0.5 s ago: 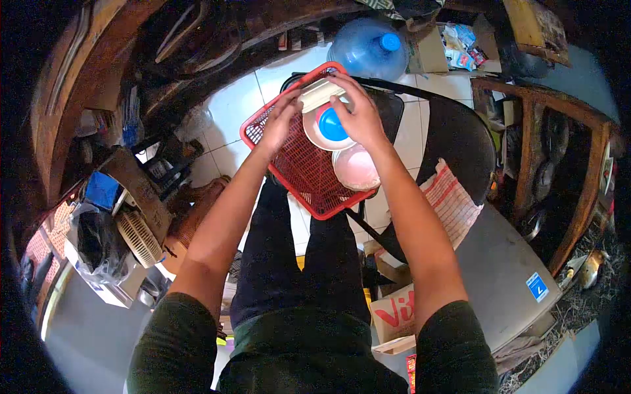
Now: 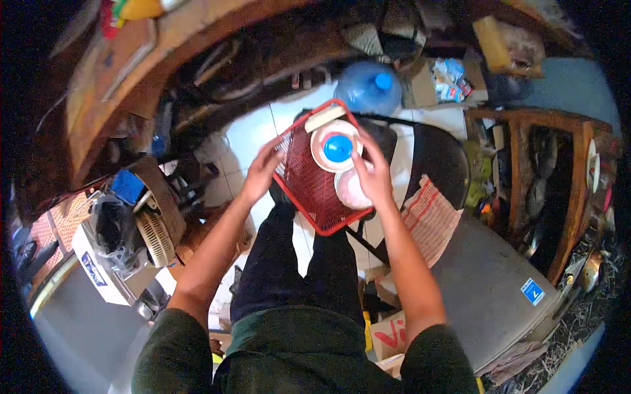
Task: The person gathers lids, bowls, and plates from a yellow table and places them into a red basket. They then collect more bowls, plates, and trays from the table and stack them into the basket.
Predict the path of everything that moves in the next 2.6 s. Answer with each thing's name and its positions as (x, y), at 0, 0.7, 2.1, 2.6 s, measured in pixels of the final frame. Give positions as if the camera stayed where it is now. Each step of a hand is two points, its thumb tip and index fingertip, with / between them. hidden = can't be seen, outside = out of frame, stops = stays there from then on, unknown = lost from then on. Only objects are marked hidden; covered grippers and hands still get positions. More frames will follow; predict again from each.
left hand: (283, 154)/(283, 141) (123, 258)/(153, 204) outside outside
right hand: (354, 154)/(358, 136) (378, 375)/(404, 347) outside outside

